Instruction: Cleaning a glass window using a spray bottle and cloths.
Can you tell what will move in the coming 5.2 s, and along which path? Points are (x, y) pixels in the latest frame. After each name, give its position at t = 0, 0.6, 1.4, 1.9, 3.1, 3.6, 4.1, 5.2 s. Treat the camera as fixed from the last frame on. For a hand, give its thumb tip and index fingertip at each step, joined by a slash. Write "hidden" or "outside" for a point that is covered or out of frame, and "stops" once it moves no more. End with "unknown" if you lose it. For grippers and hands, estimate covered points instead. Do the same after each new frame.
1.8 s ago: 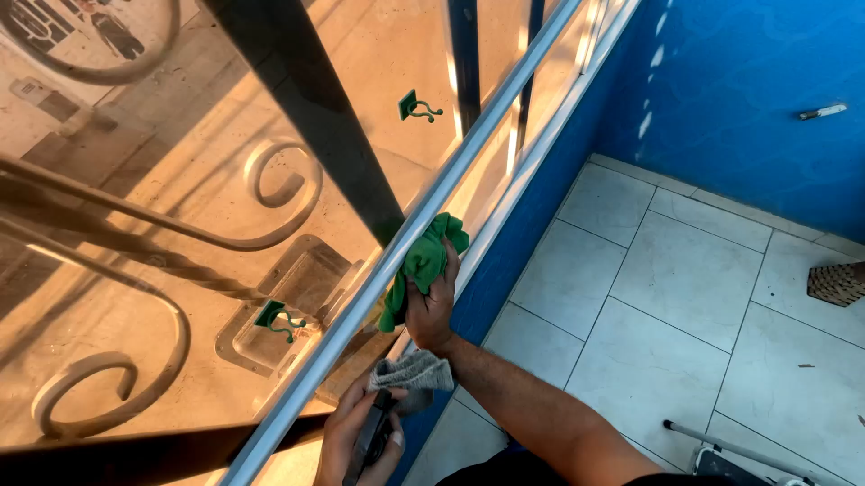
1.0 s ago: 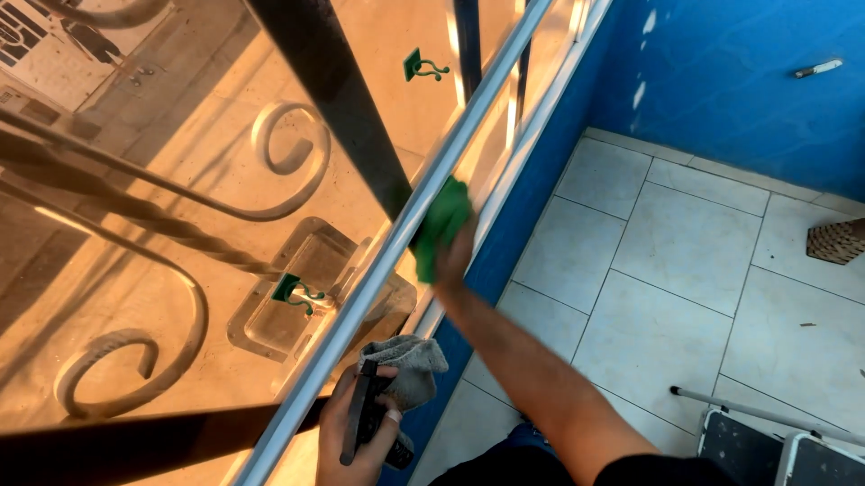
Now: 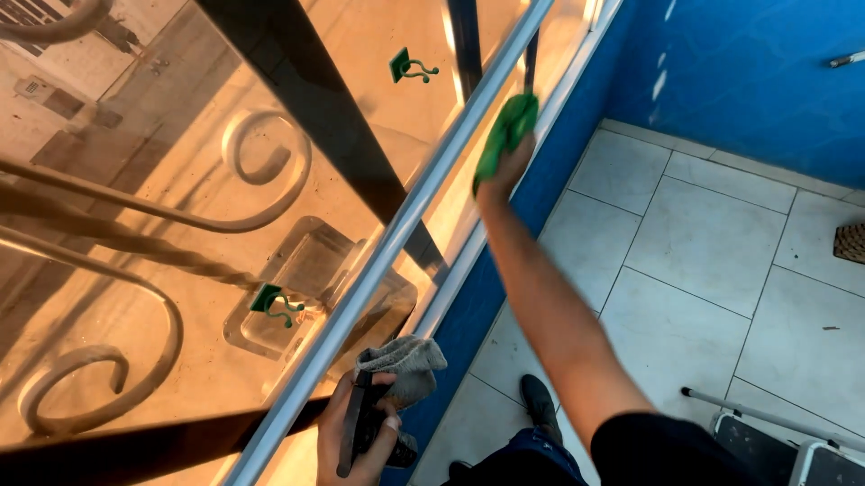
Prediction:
green cloth: (507, 135) (527, 156) (530, 154) (550, 115) (473, 241) (467, 250) (472, 247) (435, 264)
grey cloth: (407, 366) (421, 364) (438, 331) (431, 327) (452, 338) (445, 341) (443, 345) (448, 352)
black spray bottle: (364, 423) (381, 419) (406, 379) (401, 375) (409, 388) (403, 391) stops
left hand: (391, 421)/(391, 381) (403, 418)/(406, 380) (427, 379)/(426, 348) (420, 377)/(420, 346) (435, 390)/(438, 350) (429, 393)/(433, 355) (427, 395)/(430, 360) (426, 399)/(432, 363)
right hand: (504, 124)/(504, 122) (544, 153)/(529, 141) (536, 144)/(540, 134) (535, 108)/(561, 104) (466, 244)/(480, 223) (460, 247)/(480, 226) (468, 244)/(481, 230) (429, 273)/(444, 247)

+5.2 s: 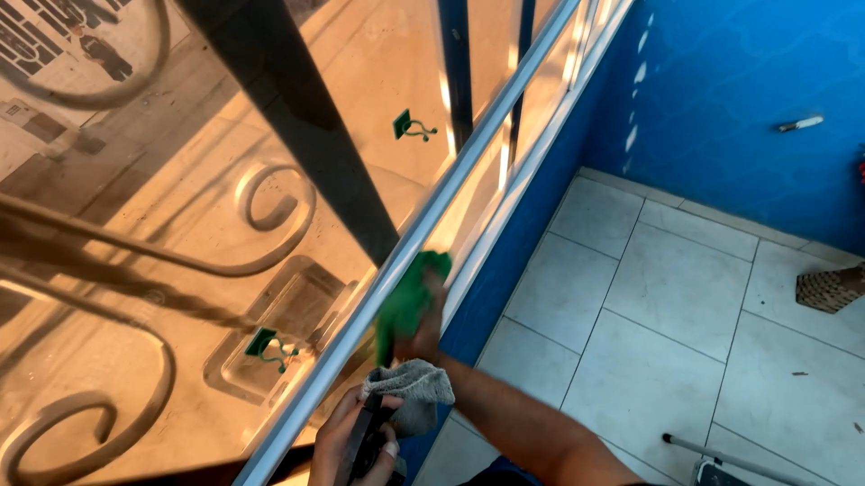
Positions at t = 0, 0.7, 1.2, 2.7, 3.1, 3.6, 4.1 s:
green cloth: (408, 300) (536, 108) (504, 155) (434, 282) (421, 263) (386, 314) (406, 304)
grey cloth: (416, 390) (401, 384) (418, 373) (396, 402) (381, 416) (375, 437) (374, 436)
black spray bottle: (364, 439) (354, 440) (378, 428) (355, 463) (336, 477) outside outside
left hand: (390, 442)/(398, 403) (382, 442)/(385, 405) (399, 432)/(404, 394) (375, 464)/(384, 425) (361, 475)/(371, 434) outside/(359, 458) outside/(353, 461)
right hand: (401, 309)/(418, 282) (527, 95)/(532, 94) (510, 139)/(513, 131) (420, 285)/(449, 269) (433, 244)/(435, 232) (373, 314)/(401, 279) (397, 325)/(430, 281)

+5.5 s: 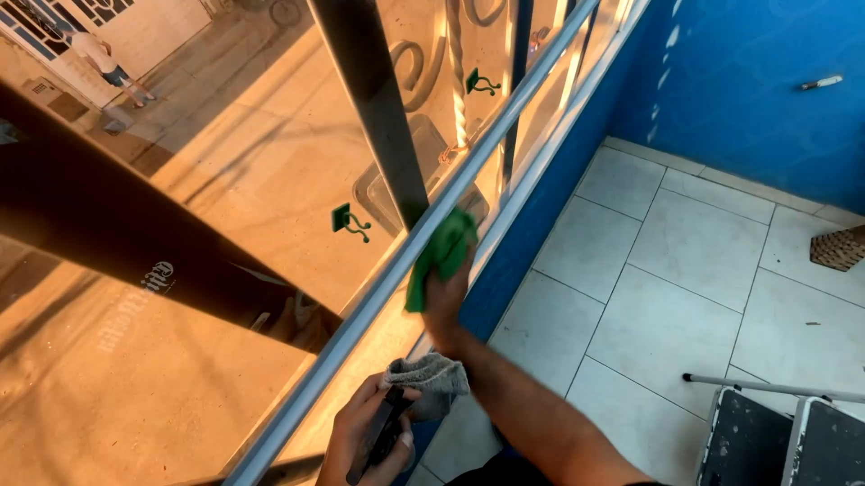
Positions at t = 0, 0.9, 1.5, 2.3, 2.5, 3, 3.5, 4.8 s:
green cloth: (443, 251) (426, 288) (444, 294) (491, 254) (519, 224) (469, 266) (542, 174) (433, 294)
grey cloth: (431, 381) (428, 385) (429, 380) (424, 413) (434, 404) (450, 361) (430, 379) (432, 370)
black spray bottle: (381, 433) (377, 436) (380, 433) (381, 459) (389, 447) (403, 407) (388, 424) (385, 417)
left hand: (401, 436)/(417, 401) (400, 438)/(411, 402) (403, 433)/(414, 401) (395, 446)/(406, 428) (407, 451)/(418, 419) (425, 410)/(437, 378) (406, 429)/(415, 395) (406, 422)/(419, 383)
right hand: (428, 258)/(460, 231) (417, 290)/(448, 258) (427, 293)/(442, 272) (504, 235)/(509, 224) (519, 207)/(534, 199) (503, 223)/(529, 219) (537, 168)/(550, 169) (439, 292)/(452, 266)

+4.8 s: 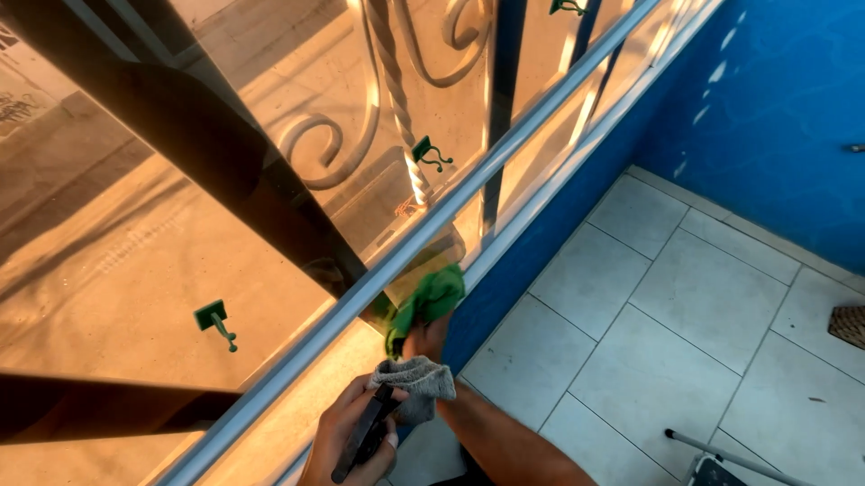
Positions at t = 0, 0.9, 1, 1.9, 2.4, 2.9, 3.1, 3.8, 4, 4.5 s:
green cloth: (427, 302) (460, 242) (495, 197) (390, 320) (511, 212) (449, 277) (386, 357) (438, 309) (372, 383) (468, 273)
grey cloth: (418, 385) (423, 378) (423, 380) (402, 394) (391, 419) (403, 448) (397, 466) (382, 483) outside outside
black spray bottle: (365, 431) (367, 427) (366, 428) (354, 443) (339, 478) outside outside outside outside outside
left hand: (386, 437)/(404, 397) (397, 434)/(407, 392) (396, 434)/(406, 395) (378, 448)/(391, 401) (365, 482)/(379, 433) outside/(387, 470) outside/(385, 485) outside outside outside
right hand: (433, 302)/(449, 275) (445, 238)/(474, 215) (481, 184)/(505, 165) (377, 322)/(394, 297) (473, 208)/(517, 189) (428, 284)/(463, 255) (361, 363)/(400, 325) (420, 317)/(453, 288) (367, 376)/(389, 356) (453, 269)/(464, 255)

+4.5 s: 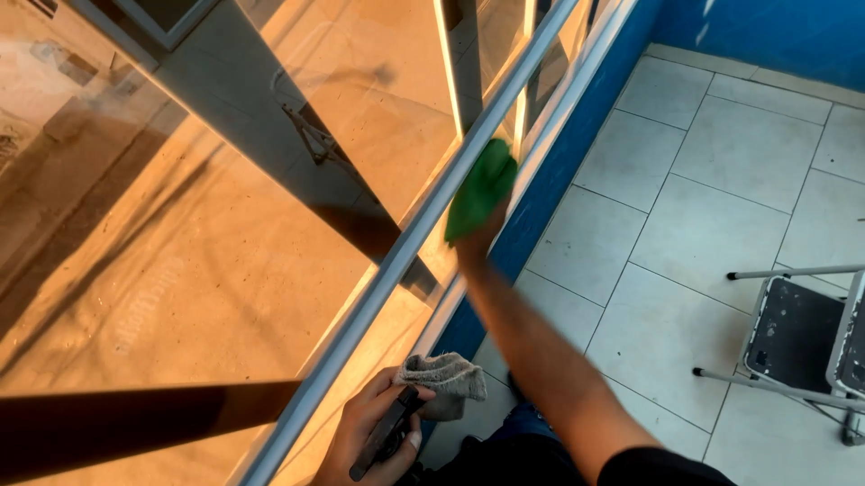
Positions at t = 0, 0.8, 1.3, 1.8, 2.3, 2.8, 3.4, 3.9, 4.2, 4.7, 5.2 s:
green cloth: (481, 189) (442, 283) (525, 165) (461, 256) (534, 153) (437, 308) (547, 165) (456, 255) (443, 248) (440, 284) (436, 304)
grey cloth: (445, 382) (434, 379) (428, 372) (430, 366) (425, 365) (433, 370) (428, 370) (424, 375) (433, 386) stops
black spray bottle: (388, 432) (380, 425) (380, 430) (380, 420) (385, 426) (387, 428) (383, 437) (379, 442) (384, 448) (379, 452) (374, 455)
left hand: (412, 436)/(432, 400) (400, 428)/(416, 400) (400, 426)/(413, 394) (400, 418)/(412, 388) (402, 420)/(409, 394) (406, 429)/(420, 395) (403, 432)/(417, 396) (400, 435)/(414, 403) (408, 442)/(422, 409) (407, 442)/(416, 408) (403, 448)/(412, 412)
right hand: (466, 186)/(475, 171) (427, 284)/(453, 261) (523, 163)/(531, 155) (467, 245)/(485, 232) (535, 138)/(543, 128) (444, 287)/(453, 273) (549, 154)/(559, 148) (457, 261)/(477, 243) (426, 259)/(447, 233) (422, 295)/(433, 270) (420, 316)/(422, 299)

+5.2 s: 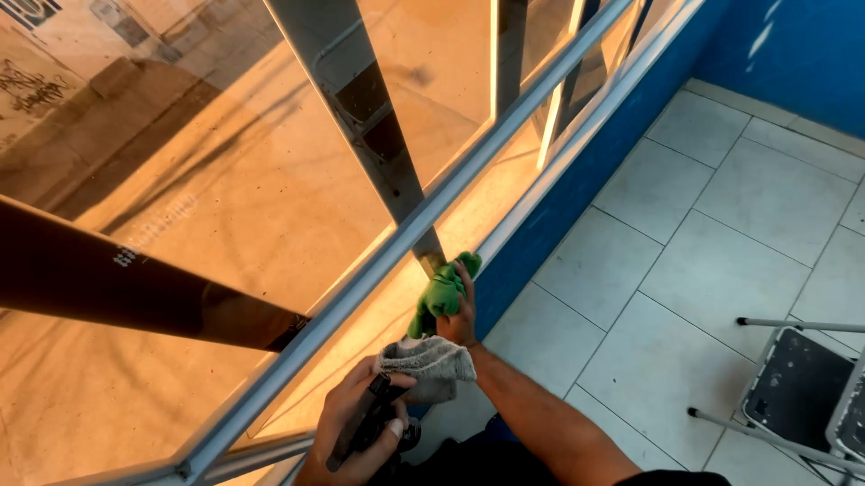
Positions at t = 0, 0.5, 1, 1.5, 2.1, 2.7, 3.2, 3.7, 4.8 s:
green cloth: (443, 293) (464, 216) (572, 127) (503, 238) (498, 242) (498, 321) (442, 360) (320, 448) outside
grey cloth: (430, 366) (431, 370) (430, 364) (447, 361) (436, 366) (466, 408) (459, 469) outside outside
black spray bottle: (368, 421) (367, 422) (370, 422) (388, 410) (383, 422) (408, 440) outside outside outside
left hand: (397, 418)/(410, 386) (394, 421)/(406, 389) (398, 418)/(406, 385) (414, 408)/(425, 378) (409, 419)/(417, 386) (432, 452)/(449, 421) outside/(442, 485) outside outside
right hand: (426, 302)/(430, 286) (440, 212)/(474, 186) (572, 101)/(578, 98) (501, 228)/(523, 219) (484, 239)/(516, 222) (506, 322)/(506, 299) (470, 360)/(459, 338) (344, 438)/(326, 414) outside

